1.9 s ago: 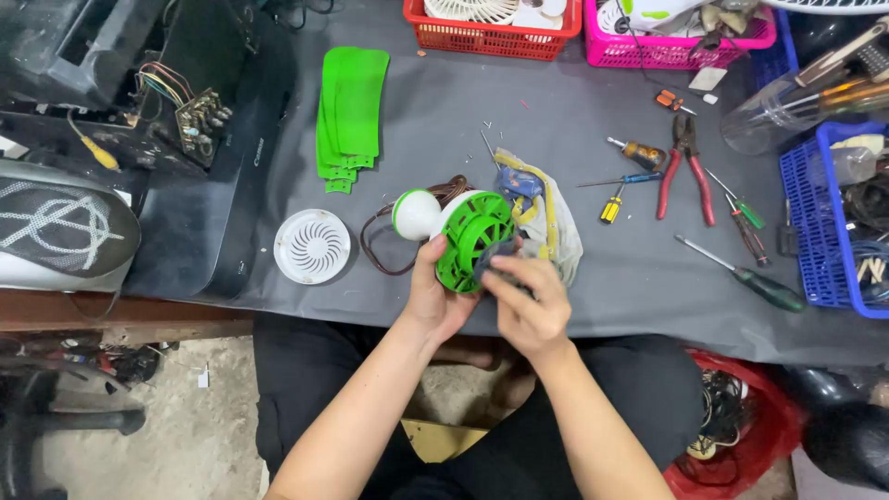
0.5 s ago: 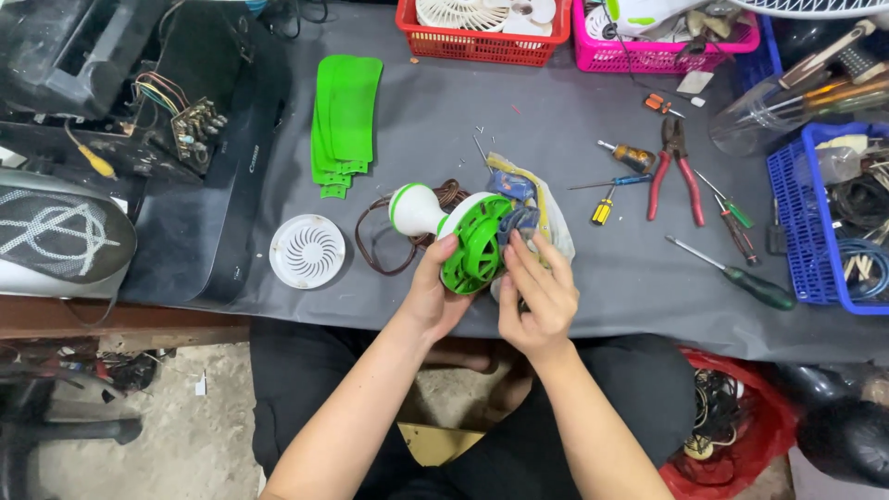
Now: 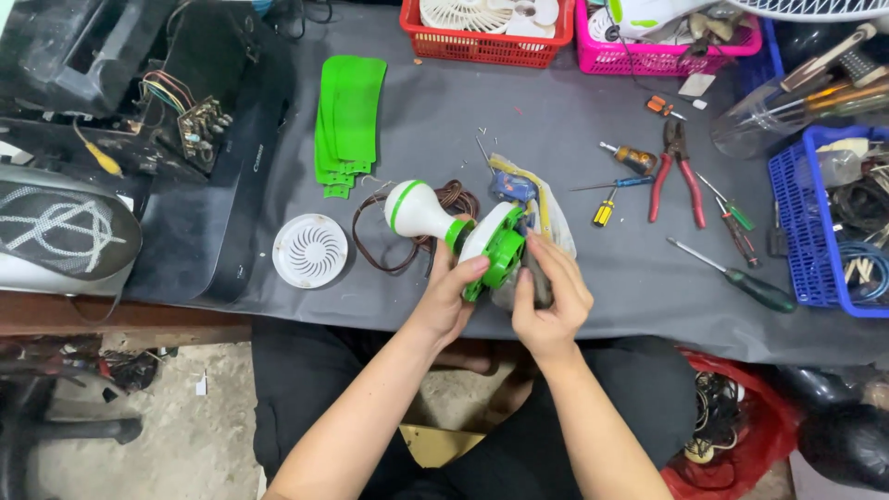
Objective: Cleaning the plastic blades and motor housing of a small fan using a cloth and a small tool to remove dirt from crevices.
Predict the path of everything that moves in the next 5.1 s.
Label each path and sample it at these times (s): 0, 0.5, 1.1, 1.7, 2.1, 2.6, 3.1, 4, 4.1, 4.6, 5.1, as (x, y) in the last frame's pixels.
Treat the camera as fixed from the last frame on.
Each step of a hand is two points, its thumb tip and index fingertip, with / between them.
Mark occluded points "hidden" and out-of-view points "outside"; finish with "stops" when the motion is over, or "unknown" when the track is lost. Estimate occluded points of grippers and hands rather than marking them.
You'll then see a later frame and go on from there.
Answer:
green and white fan motor body: (465, 239) (426, 225) (462, 243) (454, 241) (430, 225) (454, 240) (461, 236) (453, 215) (446, 211) (435, 215) (445, 221)
grey, blue and yellow cloth: (533, 222) (531, 232) (524, 224) (534, 225) (533, 227) (524, 221) (530, 221) (518, 224) (509, 215) (509, 219) (510, 228)
left hand: (489, 262)/(467, 216) (466, 244)/(423, 210) (495, 261)/(466, 222) (481, 261)/(454, 222) (483, 246)/(429, 211) (494, 291)/(464, 230) (502, 288)/(472, 231) (495, 256)/(462, 208) (491, 246)/(459, 203) (481, 255)/(449, 204) (484, 274)/(461, 215)
right hand: (527, 265)/(531, 241) (490, 283)/(509, 265) (529, 267)/(505, 270) (518, 259)/(524, 235) (495, 275)/(501, 249) (529, 245)/(515, 239) (527, 254)/(499, 247) (524, 197)/(516, 198) (498, 222)/(478, 216) (507, 221)/(483, 192) (508, 224)/(493, 201)

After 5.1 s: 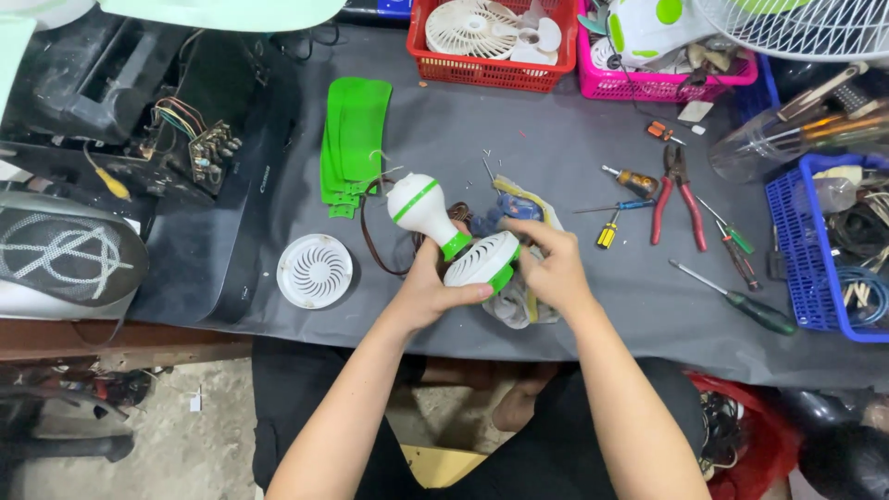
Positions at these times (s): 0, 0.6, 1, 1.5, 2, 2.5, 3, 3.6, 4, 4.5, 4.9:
green and white fan motor body: (456, 243) (483, 273) (491, 285) (497, 269) (495, 276) (500, 274) (468, 231) (452, 223) (458, 224) (471, 235) (474, 245)
grey, blue and yellow cloth: (520, 250) (518, 241) (527, 244) (528, 239) (527, 243) (531, 243) (527, 258) (528, 261) (531, 283) stops
left hand: (495, 297)/(470, 237) (497, 258)/(495, 243) (501, 285)/(506, 284) (499, 268)/(505, 260) (501, 276)/(505, 276) (512, 267)/(505, 271) (460, 213)/(478, 213) (428, 205)/(454, 201) (425, 203)/(461, 198) (463, 219)/(480, 208) (480, 225)/(489, 224)
right hand: (517, 246)/(503, 223) (518, 239)/(522, 217) (505, 248)/(508, 238) (516, 243)/(520, 234) (512, 240)/(511, 233) (517, 230)/(514, 224) (527, 236)/(517, 228) (557, 235)/(538, 217) (477, 288)/(527, 200) (459, 291)/(522, 201) (481, 289)/(499, 223)

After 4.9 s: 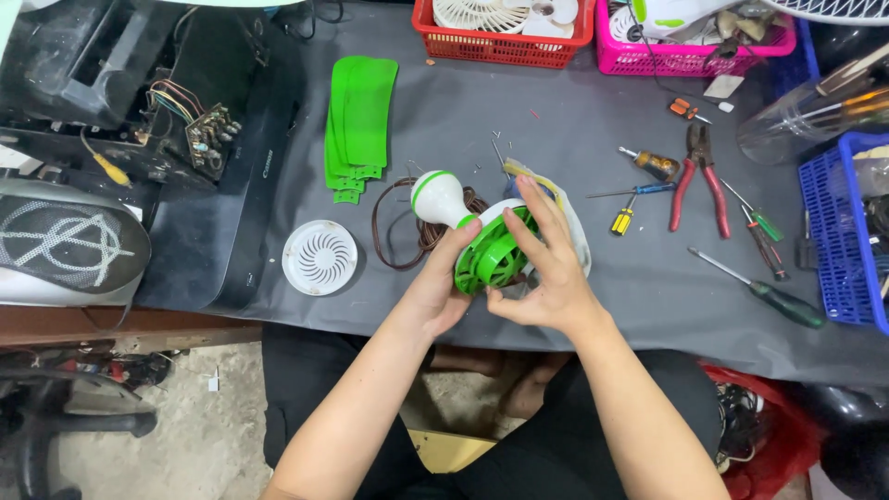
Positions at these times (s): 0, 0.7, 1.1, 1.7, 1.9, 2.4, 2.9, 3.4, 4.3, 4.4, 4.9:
green and white fan motor body: (476, 233) (483, 221) (533, 195) (540, 166) (538, 168) (537, 171) (537, 175) (535, 184) (475, 157) (474, 158) (468, 169)
grey, blue and yellow cloth: (547, 236) (547, 236) (547, 236) (547, 236) (547, 236) (547, 236) (547, 236) (547, 236) (547, 256) (543, 255) (543, 242)
left hand: (483, 212)/(494, 211) (525, 266)/(502, 214) (528, 434)/(509, 423) (527, 330)/(522, 333) (527, 321)/(523, 324) (516, 335)/(514, 337) (519, 363)/(517, 362) (502, 290)/(509, 298) (472, 137)/(523, 150) (470, 139)/(523, 155) (451, 162)/(520, 162)
right hand: (485, 279)/(501, 211) (488, 273)/(520, 205) (529, 253)/(578, 187) (538, 227)/(570, 164) (538, 230)/(571, 168) (537, 228)/(573, 170) (536, 235)/(577, 164) (536, 241)/(582, 160) (550, 214)/(554, 197) (537, 209)/(552, 182) (592, 177)/(587, 178)

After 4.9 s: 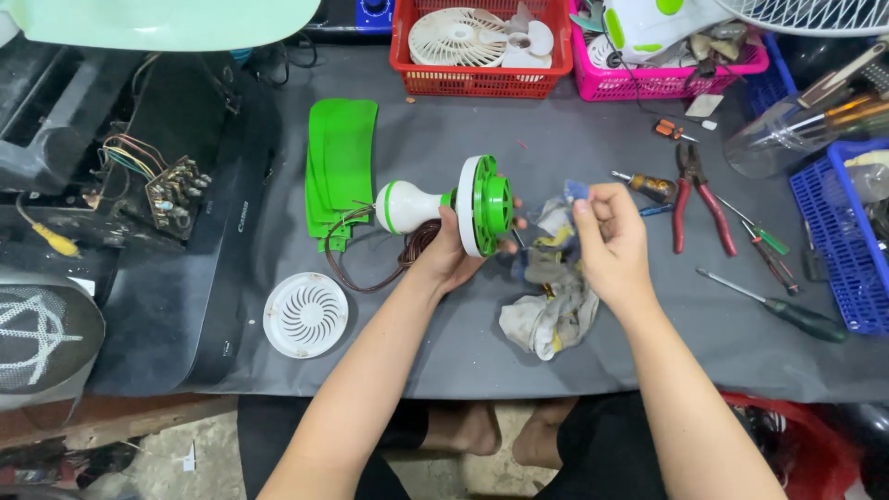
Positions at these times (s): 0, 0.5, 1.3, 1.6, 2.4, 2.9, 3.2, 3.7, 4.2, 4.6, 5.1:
green and white fan motor body: (456, 206) (468, 216) (466, 222) (470, 217) (475, 237) (478, 236) (474, 234) (482, 246) stops
grey, blue and yellow cloth: (551, 281) (549, 273) (529, 275) (525, 280) (536, 295) (575, 266) (554, 286) (539, 301) (534, 303) (535, 300) (545, 300)
left hand: (437, 200)/(509, 194) (487, 209)/(512, 190) (507, 204)/(509, 222) (503, 200)/(523, 231) (496, 236)/(504, 257) (509, 251)/(529, 211) (500, 236)/(522, 208) (510, 258)/(530, 223) (516, 250)/(530, 224) (513, 248)/(528, 223) (507, 246)/(528, 224)
right hand: (588, 205)/(582, 205) (566, 213)/(580, 201) (535, 239)/(505, 221) (497, 295)/(475, 268) (540, 230)/(519, 205) (649, 191)/(665, 178) (564, 223)/(580, 214) (560, 252)/(538, 260) (542, 274)/(521, 285) (541, 271)/(520, 279) (566, 245)/(569, 238)

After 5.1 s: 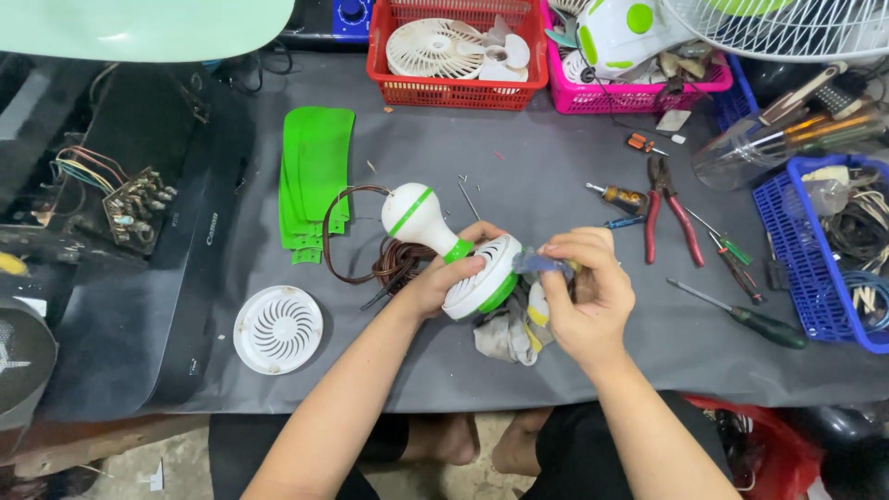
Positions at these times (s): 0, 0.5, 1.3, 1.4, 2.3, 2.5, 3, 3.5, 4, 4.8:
green and white fan motor body: (457, 251) (453, 246) (447, 249) (444, 248) (470, 264) (470, 257) (481, 223) (499, 232) (518, 250) (516, 254)
grey, blue and yellow cloth: (522, 311) (504, 301) (508, 299) (502, 291) (518, 326) (518, 326) (517, 316) (522, 300) (522, 313) (525, 317)
left hand: (485, 257)/(505, 234) (478, 253)/(501, 234) (472, 262)/(503, 220) (469, 257)/(499, 217) (504, 292)/(477, 225) (504, 288)/(479, 228) (474, 222)/(481, 207) (496, 240)/(498, 226) (508, 258)/(516, 254) (505, 260)/(507, 263)
right hand: (542, 258)/(545, 251) (505, 302)/(479, 295) (512, 299)/(494, 252) (497, 323)/(479, 277) (530, 251)/(512, 225) (512, 259)/(501, 232) (517, 236)/(490, 243) (524, 241)/(535, 225) (509, 248)/(523, 222) (523, 257)/(532, 246)

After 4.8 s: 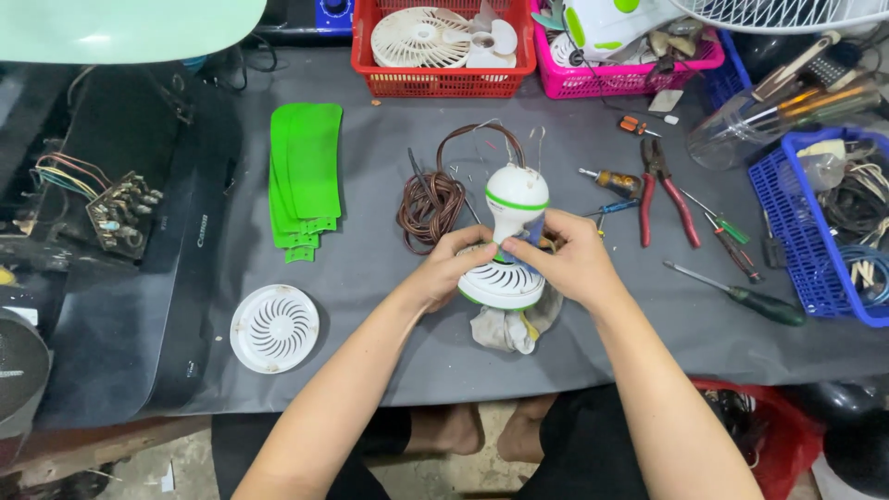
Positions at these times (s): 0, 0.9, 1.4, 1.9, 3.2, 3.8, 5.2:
green and white fan motor body: (508, 243) (515, 250) (517, 253) (502, 235) (507, 259) stops
grey, blue and yellow cloth: (520, 306) (520, 307) (517, 308) (517, 303) (527, 303) (530, 307) (528, 287)
left hand: (498, 249)/(500, 252) (503, 258)/(506, 256) (505, 258)/(510, 258) (493, 237)/(504, 237) (500, 264)/(517, 262) (492, 258)/(513, 262) (496, 265)/(511, 271)
right hand: (516, 246)/(525, 234) (508, 255)/(515, 227) (507, 259)/(513, 231) (507, 228)/(514, 244) (508, 276)/(512, 245) (512, 268)/(515, 250) (518, 214)/(522, 198)

